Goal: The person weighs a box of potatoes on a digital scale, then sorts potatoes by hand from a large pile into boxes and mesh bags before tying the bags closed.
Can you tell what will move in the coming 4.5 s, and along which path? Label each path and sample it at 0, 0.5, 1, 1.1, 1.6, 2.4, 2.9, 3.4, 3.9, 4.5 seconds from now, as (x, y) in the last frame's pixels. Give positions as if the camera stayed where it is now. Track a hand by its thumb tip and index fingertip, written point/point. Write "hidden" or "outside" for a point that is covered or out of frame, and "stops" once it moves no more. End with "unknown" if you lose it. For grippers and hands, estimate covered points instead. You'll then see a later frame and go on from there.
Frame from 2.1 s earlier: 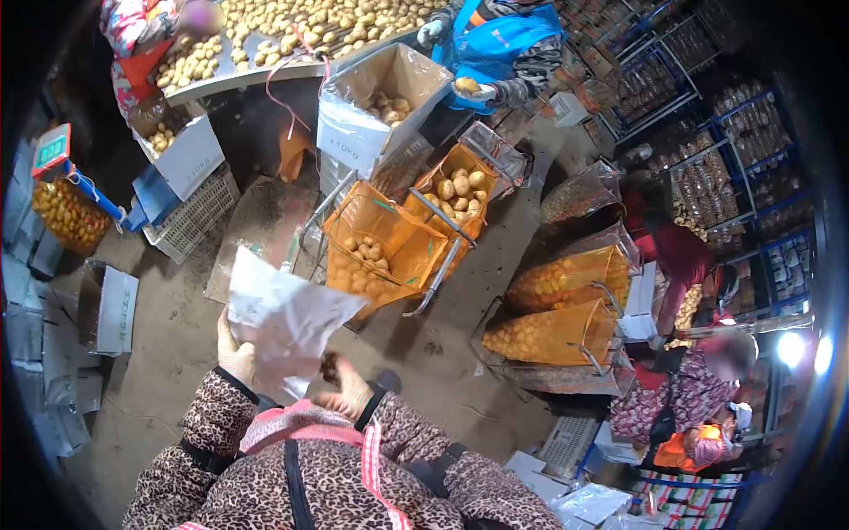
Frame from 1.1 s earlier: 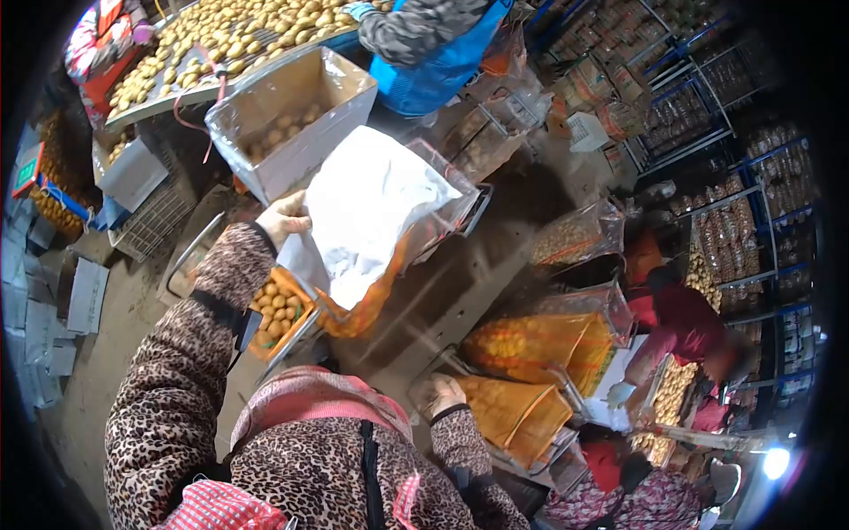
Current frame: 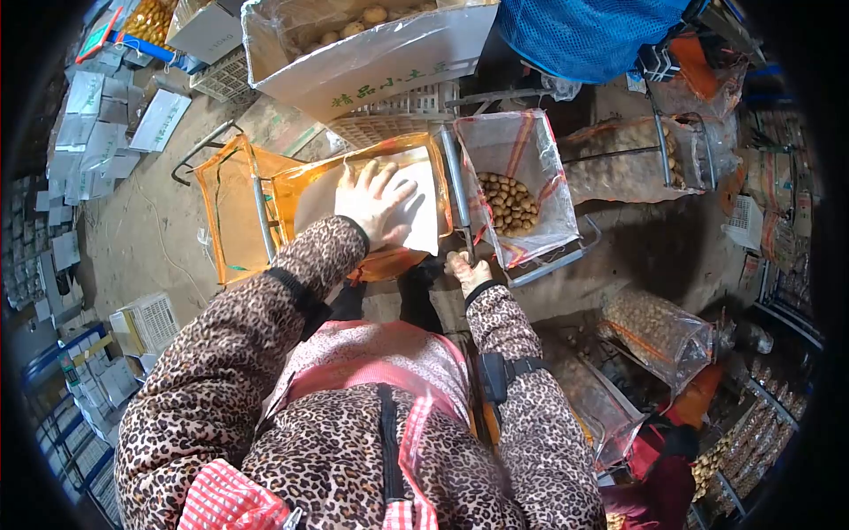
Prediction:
white paper sheet: (378, 205) (373, 198) (359, 192) (360, 197) (349, 203) (339, 212) (366, 201) (369, 195) (369, 195) (400, 201)
full orange mesh bag of potatoes: (361, 215) (361, 215) (343, 201) (346, 206) (328, 211) (331, 215) (344, 208) (367, 203) (361, 201) (370, 206)
left hand: (404, 225)/(415, 182) (413, 230)/(428, 186) (394, 227)/(414, 181) (396, 226)/(413, 178) (288, 271)/(284, 256) (305, 296)/(300, 303) (272, 204)/(272, 187) (324, 154)/(327, 147) (326, 143)/(329, 133) (367, 168)/(366, 176)
right hand: (450, 254)/(448, 257) (443, 256)/(451, 267) (451, 245)/(465, 246) (467, 261)/(481, 255) (352, 223)/(353, 181) (340, 245)/(335, 183) (360, 247)/(343, 191) (330, 224)/(328, 181) (328, 225)/(325, 183) (330, 221)/(339, 196)

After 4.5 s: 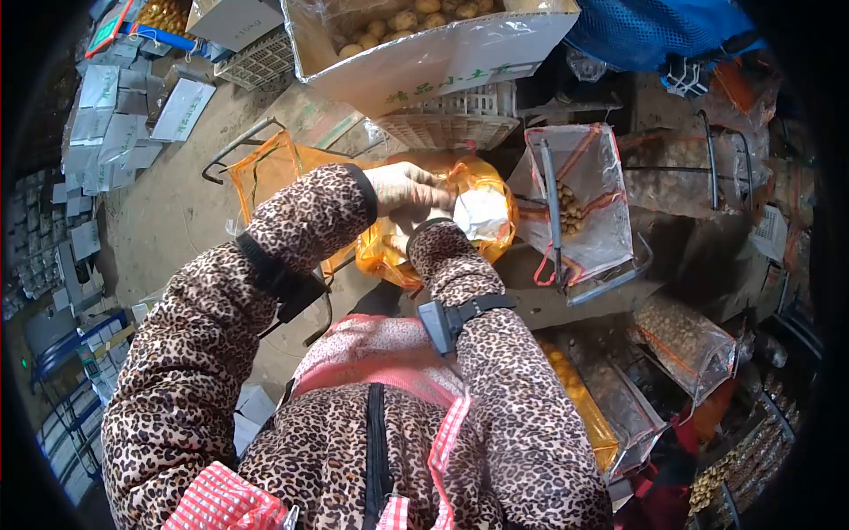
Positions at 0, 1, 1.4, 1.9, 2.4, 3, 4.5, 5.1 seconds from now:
white paper sheet: (464, 215) (465, 217) (458, 230) (437, 318) (425, 329) (345, 336) (297, 305) (269, 306)
full orange mesh bag of potatoes: (438, 223) (439, 223) (444, 235) (420, 303) (408, 294) (340, 316) (288, 302) (271, 302)
left hand: (447, 189)/(442, 195) (433, 252)/(441, 212) (467, 168)/(460, 172) (411, 381)/(407, 350) (386, 384)/(381, 355) (305, 364)/(312, 349) (325, 315)/(330, 300) (265, 328)/(275, 328)
right hand: (390, 233)/(397, 205) (430, 285)/(431, 284) (470, 254)/(468, 248) (464, 392)/(456, 392) (447, 382)/(441, 380) (380, 384)/(377, 381) (287, 338)/(291, 335) (280, 306)/(280, 307)

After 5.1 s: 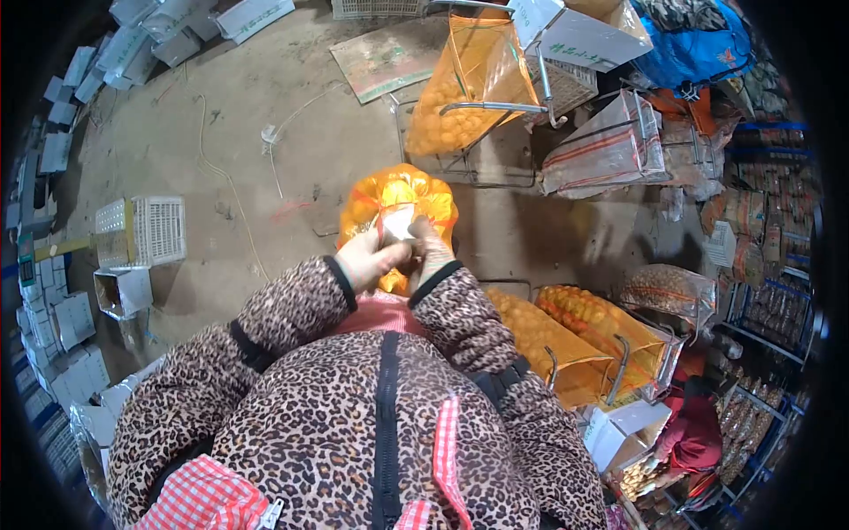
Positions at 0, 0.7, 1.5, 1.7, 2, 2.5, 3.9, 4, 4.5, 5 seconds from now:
white paper sheet: (397, 223) (410, 203) (409, 207) (409, 208) (409, 209) hidden (411, 207) (413, 206) (407, 210) (401, 215)
full orange mesh bag of potatoes: (398, 219) (418, 207) (431, 199) (423, 219) (412, 210) (413, 208) (418, 200) (419, 199) (412, 197) (423, 215)
left hand: (405, 249)/(407, 255) (410, 215)/(409, 224) (451, 222)/(447, 218) (451, 200)/(455, 190) (385, 249)/(382, 243) (410, 212)/(394, 228) (395, 180)/(393, 189) (398, 183)/(396, 192) (403, 231)/(403, 222) (392, 201)/(392, 203)
right hand: (414, 223)/(400, 231) (408, 242)/(411, 207) (386, 233)/(389, 208) (397, 214)/(389, 220) (402, 220)/(391, 227) (407, 228)/(408, 221) (420, 245)/(429, 251) (424, 246)/(432, 254) (407, 215)/(407, 209) (394, 231)/(392, 220)

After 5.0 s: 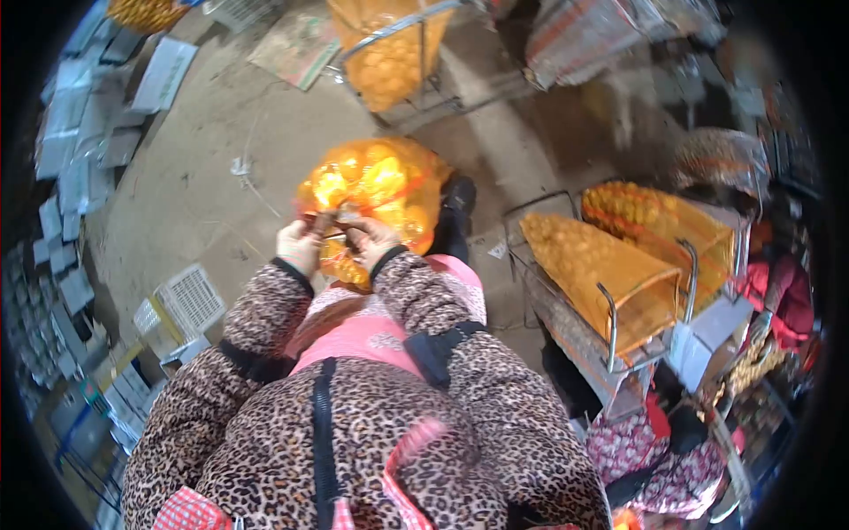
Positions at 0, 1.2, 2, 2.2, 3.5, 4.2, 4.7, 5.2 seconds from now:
white paper sheet: (345, 215) hidden (345, 197) (345, 195) (340, 183) (284, 192) (271, 193) hidden
full orange mesh bag of potatoes: (371, 201) (377, 198) (358, 187) (362, 183) (359, 182) (329, 178) (344, 171) (346, 178)
left hand: (319, 211)/(326, 210) (364, 227)/(364, 223) (336, 222)/(335, 228) (338, 207)/(344, 196) (334, 211)/(324, 170) (289, 223)/(261, 191) (281, 224)/(254, 203) (260, 214)/(254, 209)
right hand: (350, 233)/(342, 223) (349, 240)/(351, 231) (345, 218)/(342, 211) (349, 219)/(347, 212) (397, 207)/(413, 162) (334, 198)/(331, 147) (311, 196)/(306, 148) (382, 250)/(374, 228)

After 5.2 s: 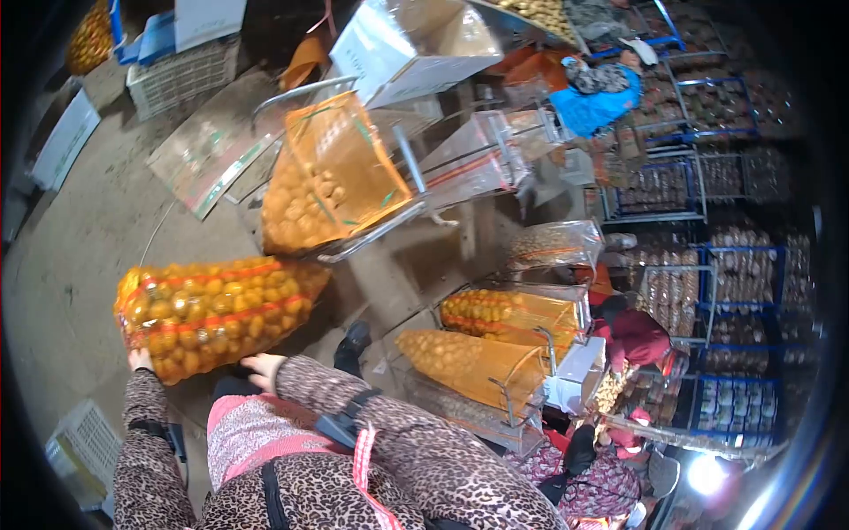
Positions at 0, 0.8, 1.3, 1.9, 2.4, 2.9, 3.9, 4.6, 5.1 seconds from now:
full orange mesh bag of potatoes: (216, 315) (198, 269) stops
left hand: (146, 344)/(140, 338) (327, 336)/(315, 332) (386, 260)/(377, 251) (453, 157)/(448, 151) (482, 145)/(474, 142) (507, 134)/(500, 129) (461, 169)/(450, 168) (448, 169)/(441, 165) (479, 140)/(474, 137)
right hand: (256, 379)/(247, 361) (497, 342)/(494, 333) (557, 263)/(556, 255) (618, 133)/(614, 134) (615, 124)/(613, 130) (611, 138)/(608, 142) (627, 124)/(624, 126) (625, 120)/(622, 125) (603, 148)/(602, 157)

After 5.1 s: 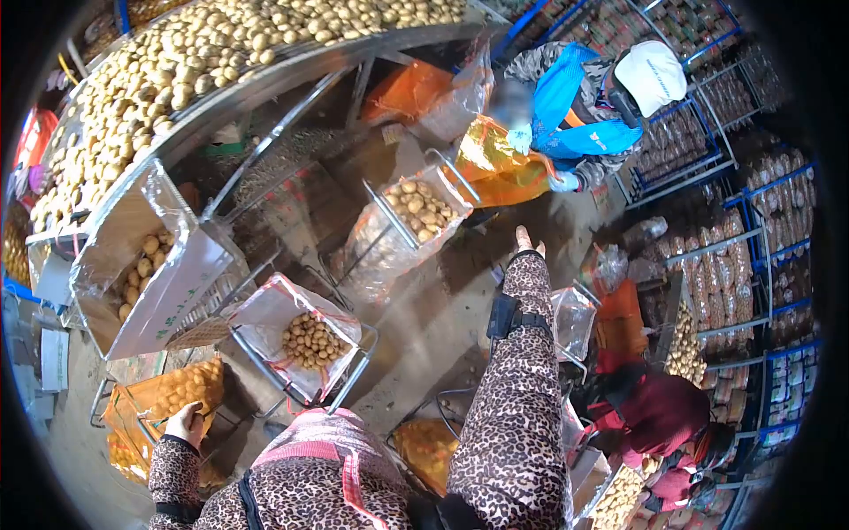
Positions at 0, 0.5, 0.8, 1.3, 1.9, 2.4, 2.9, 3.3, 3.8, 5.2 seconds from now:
empty orange mesh bag: (501, 170) (499, 249) (462, 314) (338, 465) (289, 425) (270, 435) (299, 462) (296, 431) (289, 447) (292, 411)
left hand: (196, 417)/(197, 406) (223, 387)/(225, 376) (242, 392)/(240, 381) (316, 465)/(322, 453) (299, 474)/(299, 451) (274, 465)/(285, 452) (276, 464)/(275, 464) (264, 385)/(263, 379) (292, 420)/(291, 407) (259, 381)/(262, 377)
right hand: (525, 228)/(532, 238) (555, 236)/(538, 247) (519, 301)/(520, 304) (310, 462)/(317, 431) (295, 440)/(296, 435) (287, 449)/(283, 445) (314, 463)/(314, 447) (326, 469)/(326, 461) (328, 452)/(337, 439) (345, 413)/(349, 407)

